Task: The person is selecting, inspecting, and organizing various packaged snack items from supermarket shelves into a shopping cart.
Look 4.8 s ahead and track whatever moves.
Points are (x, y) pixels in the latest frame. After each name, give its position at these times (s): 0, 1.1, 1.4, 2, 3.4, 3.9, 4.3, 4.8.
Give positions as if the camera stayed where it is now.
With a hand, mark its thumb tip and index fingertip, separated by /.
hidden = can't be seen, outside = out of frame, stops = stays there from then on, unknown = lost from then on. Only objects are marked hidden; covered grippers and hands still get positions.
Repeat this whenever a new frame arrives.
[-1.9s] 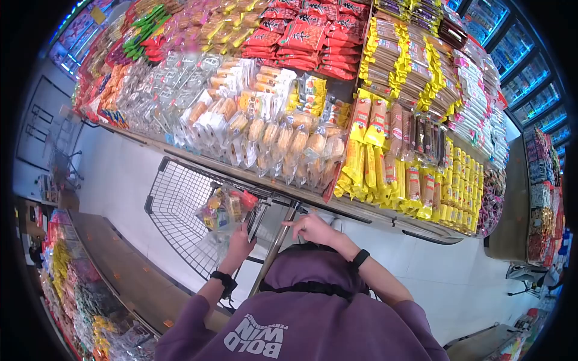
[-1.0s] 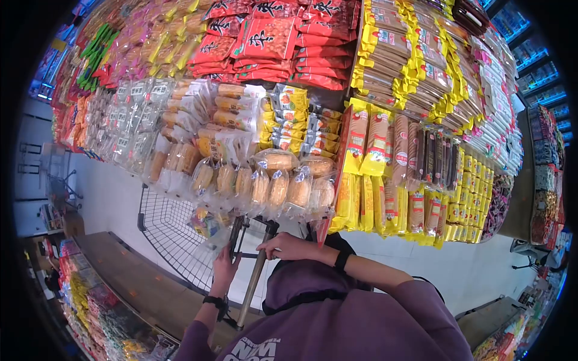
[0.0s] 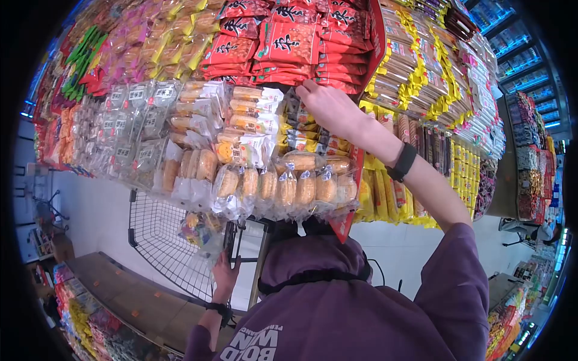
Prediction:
right hand: (314, 107)/(305, 95) (340, 111)/(338, 110) (334, 118)/(336, 114) (327, 108)/(326, 105) (329, 115)/(327, 110) (337, 124)/(327, 110) (330, 135)/(322, 115) (342, 134)/(336, 116)

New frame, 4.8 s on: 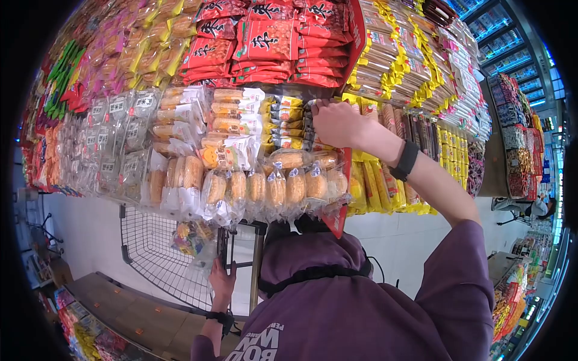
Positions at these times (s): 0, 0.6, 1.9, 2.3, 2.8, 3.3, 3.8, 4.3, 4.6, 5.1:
round pastry in clear wrapper: (287, 160) (287, 160) (282, 146) (280, 141) (285, 150) (284, 157) (279, 160) (279, 160) (284, 158) (284, 158)
left hand: (233, 263)/(222, 256) (232, 264)/(221, 256) (227, 264)/(215, 256) (227, 264)/(215, 256) (225, 264)/(213, 256) stops
right hand: (327, 128)/(319, 111) (327, 138)/(314, 129) (318, 158)/(303, 141) (291, 148)/(293, 128) (292, 161)/(290, 141) (290, 157)/(296, 148) (286, 171)/(301, 153) (281, 162)/(291, 154) (316, 147)/(308, 131) (310, 155)/(306, 144)

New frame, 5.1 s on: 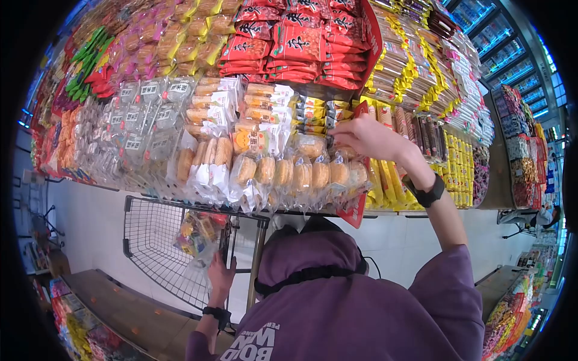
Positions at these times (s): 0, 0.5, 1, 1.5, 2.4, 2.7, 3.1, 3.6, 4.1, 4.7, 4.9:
black wire shopping cart: (184, 249) (183, 252) (184, 253) (182, 252) (189, 257) (187, 261) (184, 261) (164, 253) (149, 246) (139, 238) (137, 235)
clear plastic bag with green logo: (201, 257) (201, 257) (201, 257) (201, 257) (208, 264) (206, 266) (202, 274) (186, 268) (169, 263) (156, 246) (155, 242)
left hand: (234, 259)/(222, 251) (233, 259)/(222, 251) (234, 259)/(222, 251) (235, 260)/(222, 252) (233, 262)/(219, 252) (233, 264)/(218, 257) (231, 264)/(218, 260) (218, 262)/(205, 254) (196, 256)/(185, 248) (172, 249)/(166, 243) (169, 247)/(162, 241)
right hand: (335, 144)/(330, 136) (312, 153)/(309, 135) (319, 143)/(317, 138) (324, 142)/(329, 151) (377, 260)/(374, 261) (323, 286)/(306, 280) (271, 276)/(245, 270) (246, 258)/(224, 251) (217, 253)/(200, 247) (194, 254)/(185, 248) (199, 249)/(193, 243)

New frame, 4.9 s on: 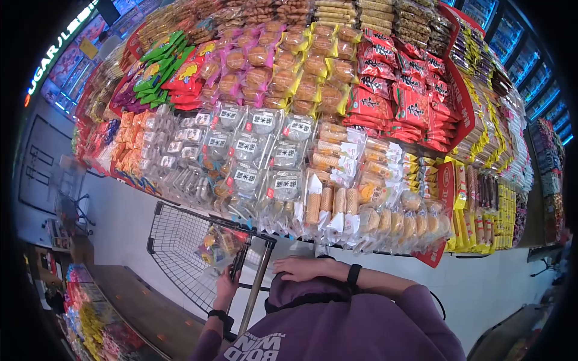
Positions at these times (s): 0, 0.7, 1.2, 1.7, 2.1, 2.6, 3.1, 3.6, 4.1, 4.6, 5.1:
black wire shopping cart: (203, 255) (201, 251) (207, 253) (210, 255) (208, 251) (183, 250) stops
clear plastic bag with green logo: (220, 264) (196, 267) (189, 264) (196, 264) (181, 263) (135, 263) (147, 235) (166, 245) (203, 285) (289, 301) (304, 307)
left hand: (240, 272)/(232, 265) (225, 267)/(216, 262) (202, 261)/(202, 262) (204, 248)/(208, 251) (183, 259)/(186, 254) (128, 259)/(139, 252) (166, 270)/(155, 256) (179, 274)/(178, 262) (192, 280)/(195, 275) (264, 304)/(266, 300) (288, 304)/(278, 293)
right hand: (284, 280)/(276, 273) (240, 266)/(237, 258) (231, 263)/(236, 261) (229, 261)/(231, 257) (227, 262)/(231, 258) (169, 249)/(159, 237) (171, 233)/(172, 231) (183, 231)/(188, 206) (259, 318)/(254, 263) (316, 307)/(320, 294) (318, 304)/(322, 301)

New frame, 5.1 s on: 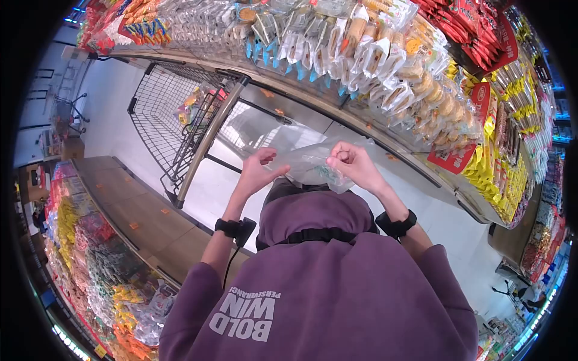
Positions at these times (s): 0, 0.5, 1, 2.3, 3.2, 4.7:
clear plastic bag with green logo: (309, 162) (319, 159) (293, 153) (288, 157) (308, 177) (307, 205)
left hand: (285, 166)/(275, 152) (291, 155)/(286, 152) (245, 149)/(251, 141) (234, 166)/(245, 156) (308, 157)/(305, 150) (274, 218)/(275, 200)
right hand: (327, 163)/(332, 162) (341, 160)/(338, 156) (344, 145)/(339, 140) (339, 142)/(334, 139) (285, 219)/(273, 216) (350, 201)/(339, 194)

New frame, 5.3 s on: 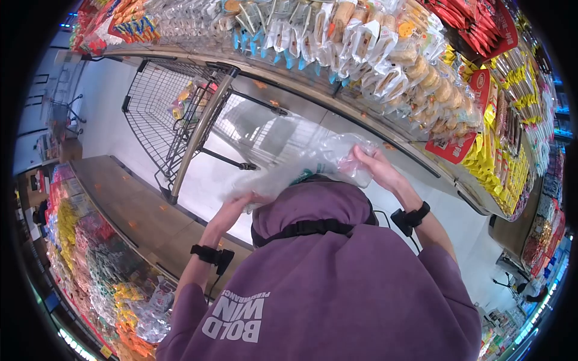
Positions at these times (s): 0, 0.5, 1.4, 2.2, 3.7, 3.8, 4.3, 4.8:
clear plastic bag with green logo: (303, 171) (295, 189) (309, 200) (281, 70) (318, 103) (315, 100) (320, 134) (318, 108)
left hand: (249, 192)/(262, 197) (239, 202)/(241, 197) (278, 209)/(271, 198) (255, 94)/(265, 78) (302, 112)/(302, 94) (302, 110)/(303, 96) (270, 134)/(292, 133) (295, 110)/(293, 86)
right hand: (353, 155)/(344, 159) (358, 177)/(356, 176) (346, 206)/(336, 190) (324, 100)/(360, 30) (336, 97)/(339, 71) (328, 111)/(330, 76) (371, 111)/(352, 89) (340, 105)/(342, 93)

